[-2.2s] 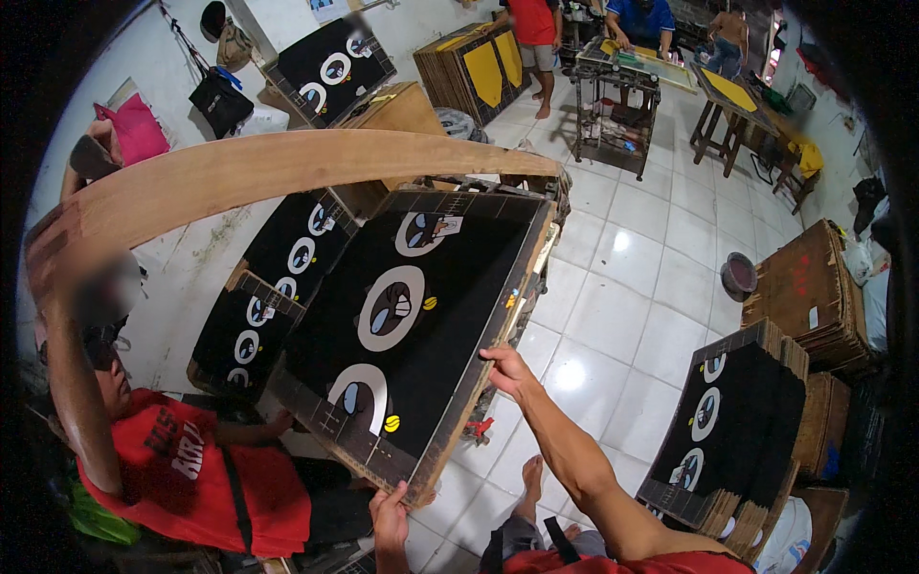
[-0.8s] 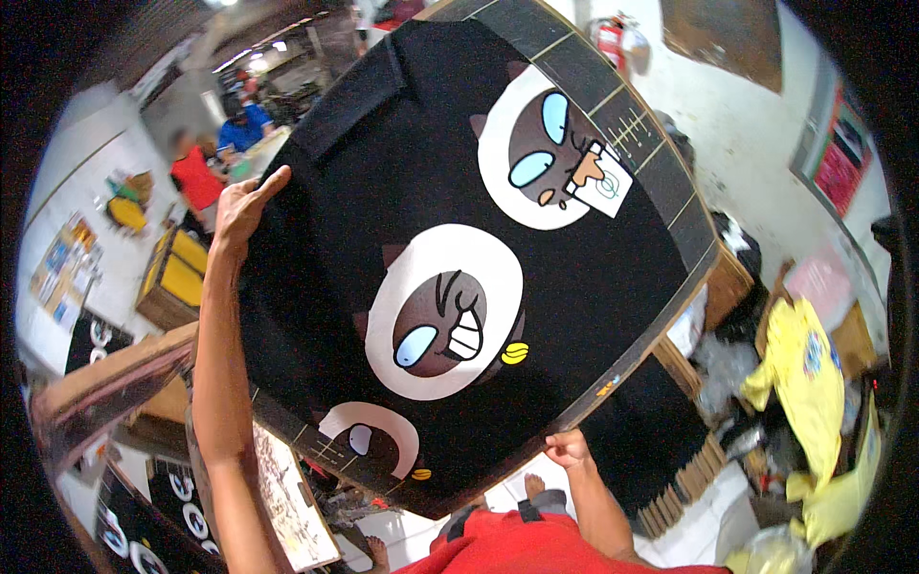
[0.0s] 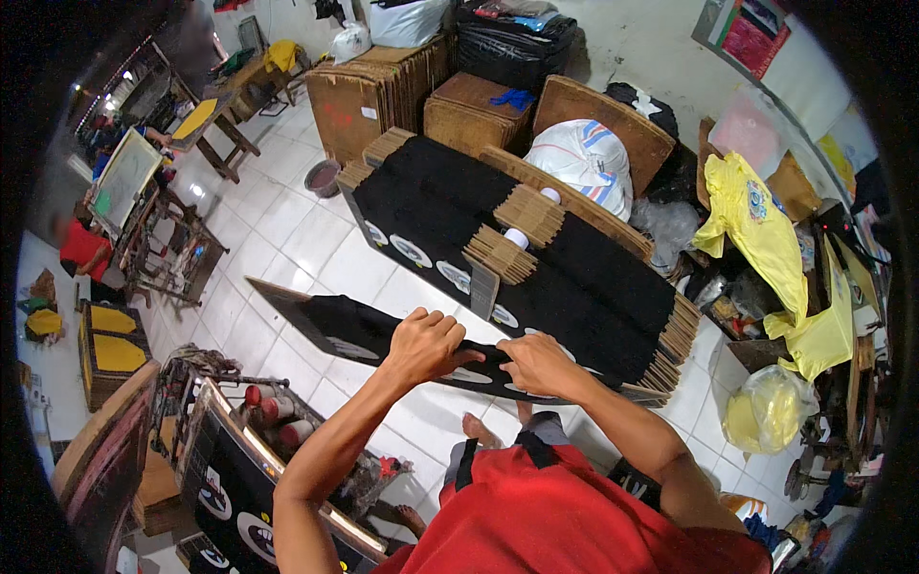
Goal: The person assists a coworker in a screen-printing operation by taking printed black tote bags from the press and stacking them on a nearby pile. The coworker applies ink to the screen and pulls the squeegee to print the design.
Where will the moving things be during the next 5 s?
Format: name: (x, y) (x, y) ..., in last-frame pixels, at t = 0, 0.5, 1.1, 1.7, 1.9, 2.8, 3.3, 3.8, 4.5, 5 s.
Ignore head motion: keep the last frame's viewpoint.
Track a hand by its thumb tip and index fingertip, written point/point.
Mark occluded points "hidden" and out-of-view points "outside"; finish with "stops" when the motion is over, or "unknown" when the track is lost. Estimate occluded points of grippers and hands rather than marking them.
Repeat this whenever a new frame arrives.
board with black cat-print fabric: (457, 363) (486, 353) (561, 344) (561, 336) (563, 339) (556, 326) stops
left hand: (479, 356)/(451, 343) (459, 443)/(442, 428) (466, 474)/(449, 474) (470, 480)/(456, 483) (468, 481)/(454, 485) (470, 469)/(470, 475) (480, 482)/(484, 487) (401, 423)/(404, 429) (449, 448)/(446, 453) (437, 409)/(445, 419)
right hand: (508, 367)/(505, 352) (534, 375)/(532, 368) (580, 370)/(580, 369) (582, 351)/(583, 352) (583, 351)/(584, 353) (550, 357)/(555, 353) (567, 345)/(568, 341) (525, 348)/(529, 349) (514, 324)/(515, 316) (473, 276)/(475, 278)

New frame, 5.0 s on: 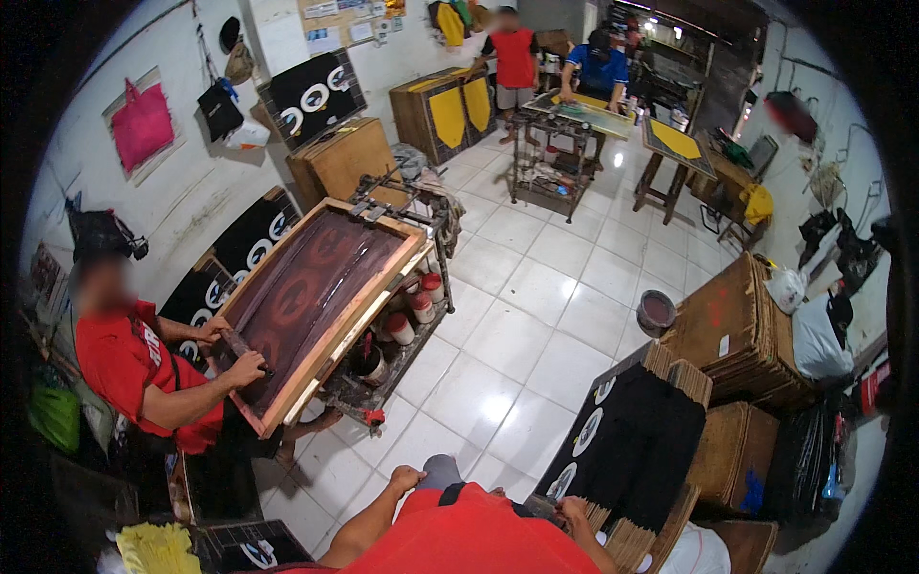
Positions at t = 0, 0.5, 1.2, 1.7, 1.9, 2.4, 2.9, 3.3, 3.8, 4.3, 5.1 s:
board with black cat-print fabric: (319, 330) (319, 330) (319, 330) (319, 330) (319, 330) (319, 330) (319, 330) (284, 294) (262, 258) (309, 314) (397, 331)
left hand: (427, 477)/(419, 482) (427, 497)/(416, 497) (428, 477)/(417, 481) (425, 479)/(414, 484) (424, 476)/(415, 483) (421, 476)/(412, 483) (395, 474)/(395, 481) (274, 422)/(272, 427) (236, 402)/(238, 411) (215, 418)/(220, 425) (303, 152)/(310, 142)
right hand: (559, 502)/(556, 504) (547, 515)/(547, 516) (546, 494)/(543, 494) (549, 494)/(545, 496) (547, 497)/(544, 500) (543, 491)/(541, 493) (532, 500)/(531, 497) (450, 425)/(451, 428) (326, 305)/(322, 305) (388, 389)/(389, 378) (376, 524)/(381, 520)

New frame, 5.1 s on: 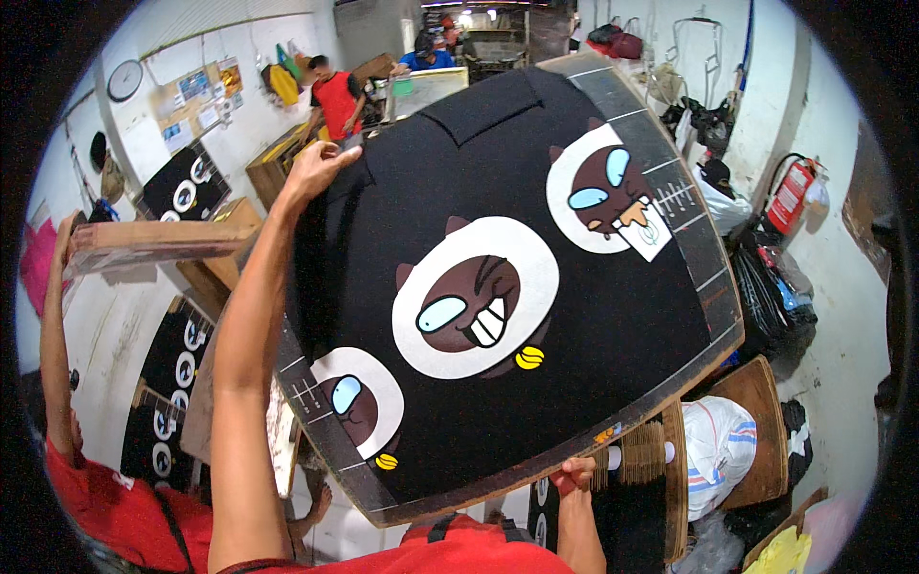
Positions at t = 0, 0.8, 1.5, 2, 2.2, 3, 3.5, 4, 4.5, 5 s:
board with black cat-print fabric: (478, 291) (465, 395) (488, 420) (528, 414) (532, 405) (537, 388) stops
left hand: (357, 150)/(335, 152) (490, 374)/(467, 338) (413, 440)/(410, 425) (384, 505)/(378, 506) (410, 494)/(407, 496) (399, 494)/(397, 498) (395, 501)/(392, 505) (394, 501)/(390, 504) (369, 484)/(367, 487) (341, 501)/(342, 504)
right hand: (566, 463)/(566, 456) (530, 473)/(541, 451) (507, 422)/(515, 416) (544, 416)/(552, 412) (550, 406)/(558, 401) (551, 387)/(557, 384) (550, 387)/(557, 384) (548, 375)/(556, 371) (500, 487)/(510, 482) (501, 534)/(512, 530)

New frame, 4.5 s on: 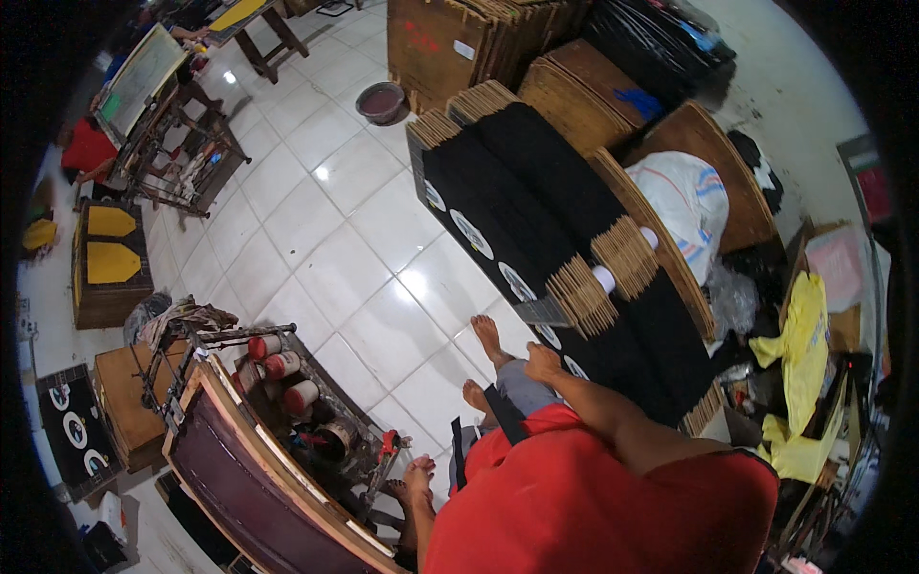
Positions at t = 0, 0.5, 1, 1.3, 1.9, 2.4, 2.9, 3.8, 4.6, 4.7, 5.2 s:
left hand: (426, 457)/(426, 459) (418, 478)/(421, 478) (389, 456)/(391, 458) (421, 478)/(424, 480) (445, 462)/(447, 464) (503, 472)/(500, 478) (492, 457)/(496, 462) (500, 458)/(499, 466) stops
right hand: (529, 363)/(532, 349) (562, 397)/(566, 385) (548, 392)/(552, 382) (555, 399)/(557, 390) (552, 367)/(556, 359) (572, 357)/(577, 361) (555, 331)/(556, 331) (553, 337)/(554, 335) (551, 351)/(548, 350) stops

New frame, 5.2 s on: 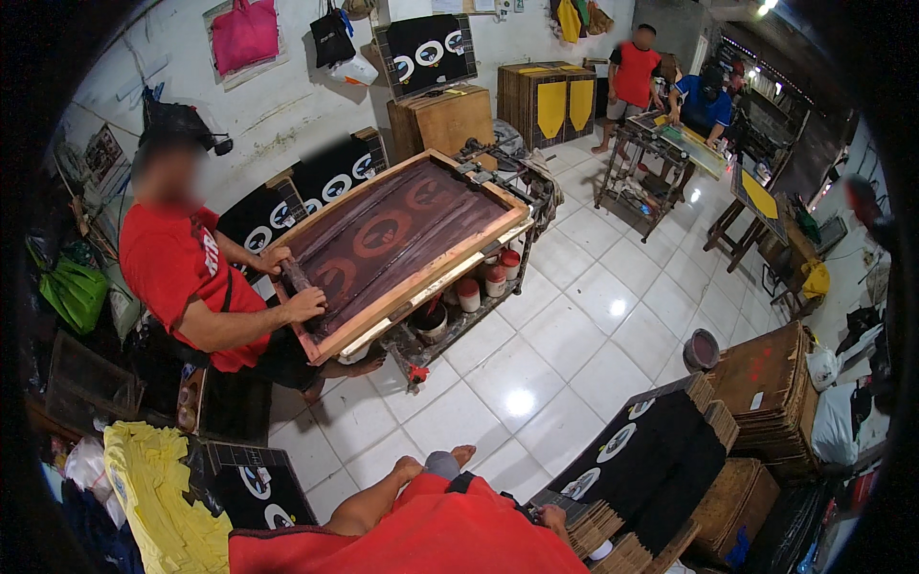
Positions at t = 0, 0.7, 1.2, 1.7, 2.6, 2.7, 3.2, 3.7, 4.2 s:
board with black cat-print fabric: hidden hidden hidden hidden hidden hidden (412, 267) (374, 234) (387, 239)
left hand: (426, 475)/(416, 473) (421, 470)/(410, 470) (415, 472)/(405, 472) (415, 469)/(404, 473) (411, 465)/(402, 466) (411, 465)/(402, 466) (347, 373)/(346, 374) (309, 331)/(306, 332) (278, 324)/(277, 325)
right hand: (544, 509)/(541, 508) (537, 507)/(535, 504) (533, 501)/(532, 498) (532, 501)/(531, 499) (528, 498)/(527, 495) (528, 499)/(527, 495) (508, 464)/(508, 462) (411, 270)/(409, 272) (425, 287)/(426, 280)

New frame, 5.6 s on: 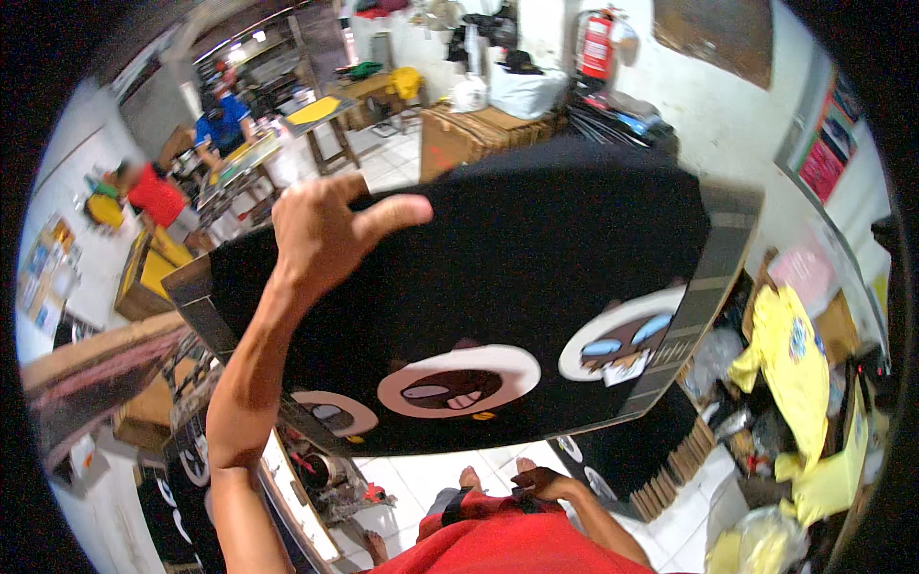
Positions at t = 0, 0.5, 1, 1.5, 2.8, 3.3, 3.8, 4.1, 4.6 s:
board with black cat-print fabric: (462, 333) (474, 384) (501, 419) (509, 425) (506, 430) (532, 444) (563, 455) stops
left hand: (421, 218)/(348, 222) (513, 386)/(469, 350) (516, 411)/(469, 371) (516, 416)/(482, 374) (518, 424)/(513, 388) (426, 547)/(412, 539) (430, 528)/(417, 527) (429, 540)/(416, 539) (428, 531)/(417, 531)
right hand: (517, 497)/(510, 484) (610, 412)/(597, 396) (582, 480)/(565, 479) (627, 424)/(629, 426) (537, 451)/(538, 442) (556, 471)/(558, 465) (576, 473)/(578, 470) (579, 471)/(583, 466) (586, 469)/(587, 463)

